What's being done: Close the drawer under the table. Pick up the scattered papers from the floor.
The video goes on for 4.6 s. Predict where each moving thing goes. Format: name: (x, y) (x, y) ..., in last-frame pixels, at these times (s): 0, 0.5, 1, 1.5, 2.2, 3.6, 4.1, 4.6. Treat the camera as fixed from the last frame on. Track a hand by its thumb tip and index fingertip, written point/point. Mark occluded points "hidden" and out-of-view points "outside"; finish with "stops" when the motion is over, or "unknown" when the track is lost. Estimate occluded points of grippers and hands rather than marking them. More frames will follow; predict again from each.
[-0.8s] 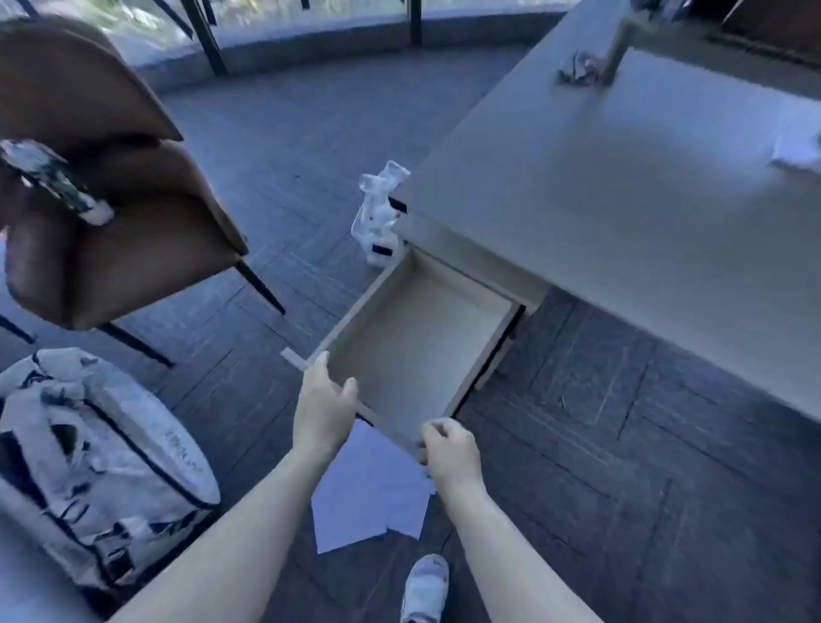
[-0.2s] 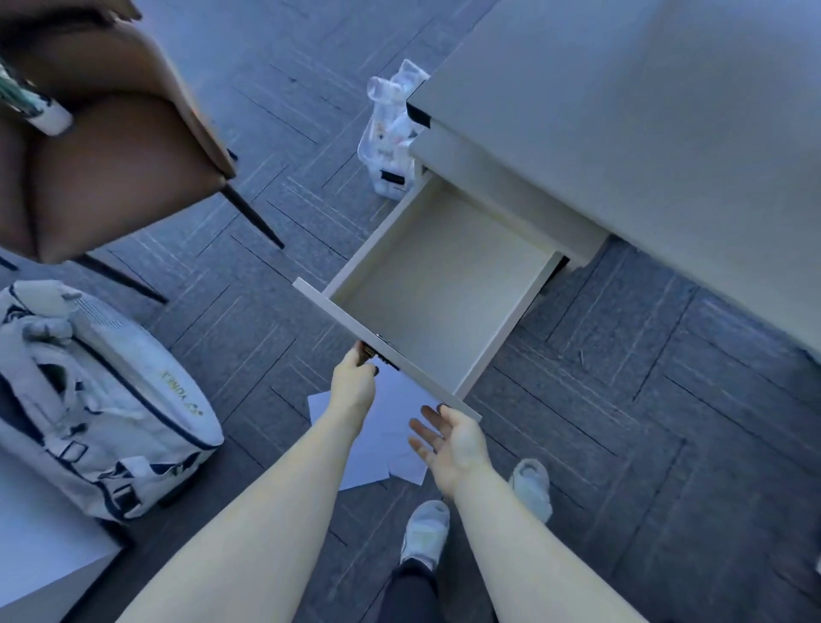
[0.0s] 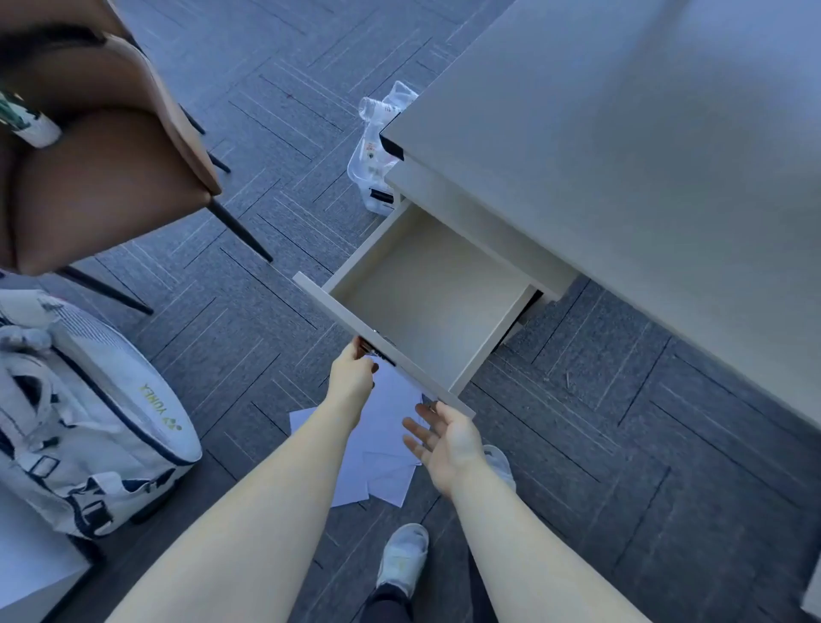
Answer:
light wooden drawer: (417, 302) (454, 265) (471, 254) (478, 265) (466, 255) hidden hidden hidden
stack of white papers: (378, 443) (378, 443) (378, 443) (378, 443) (378, 443) (387, 428) (388, 422) (358, 380)
left hand: (371, 367)/(375, 335) (430, 292)/(426, 264) (458, 266)/(446, 236) (444, 259)/(442, 256) (376, 389)/(382, 401) (330, 452)/(305, 461) (356, 441)/(338, 441) (326, 426)/(310, 426)
right hand: (436, 406)/(420, 408) (500, 327)/(487, 327) (527, 296)/(514, 295) (525, 303)/(515, 295) (426, 366)/(420, 371) (407, 438)/(426, 435) (388, 435)/(401, 428) (370, 420)/(362, 413)

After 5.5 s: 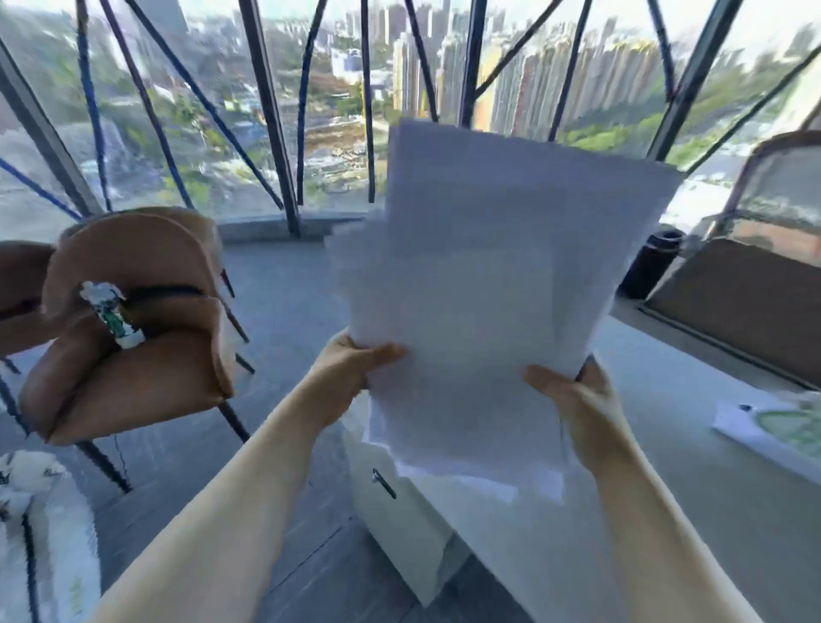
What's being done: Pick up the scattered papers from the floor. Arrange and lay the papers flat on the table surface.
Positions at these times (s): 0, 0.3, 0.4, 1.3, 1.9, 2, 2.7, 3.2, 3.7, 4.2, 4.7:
stack of white papers: (481, 308) (606, 337) (632, 340) (686, 353) (650, 424) (669, 422) (663, 420) (678, 435) (656, 446) (669, 417) (669, 432)
left hand: (410, 367)/(404, 343) (529, 360)/(526, 356) (550, 360)/(544, 358) (649, 340)/(637, 338) (633, 374)/(627, 364) (595, 348)/(587, 340) (592, 380)/(596, 366) (601, 394)/(605, 383) (582, 417)/(581, 402) (577, 394)/(588, 385) (587, 423)/(588, 415)
right hand: (522, 372)/(530, 354) (647, 385)/(687, 357) (669, 393)/(723, 373) (769, 364)/outside (726, 461)/(727, 469) (750, 467)/(756, 458) (724, 501)/(729, 484) (723, 487)/(754, 471) (706, 510)/(716, 498) (735, 484)/(737, 468) (703, 496)/(709, 491)

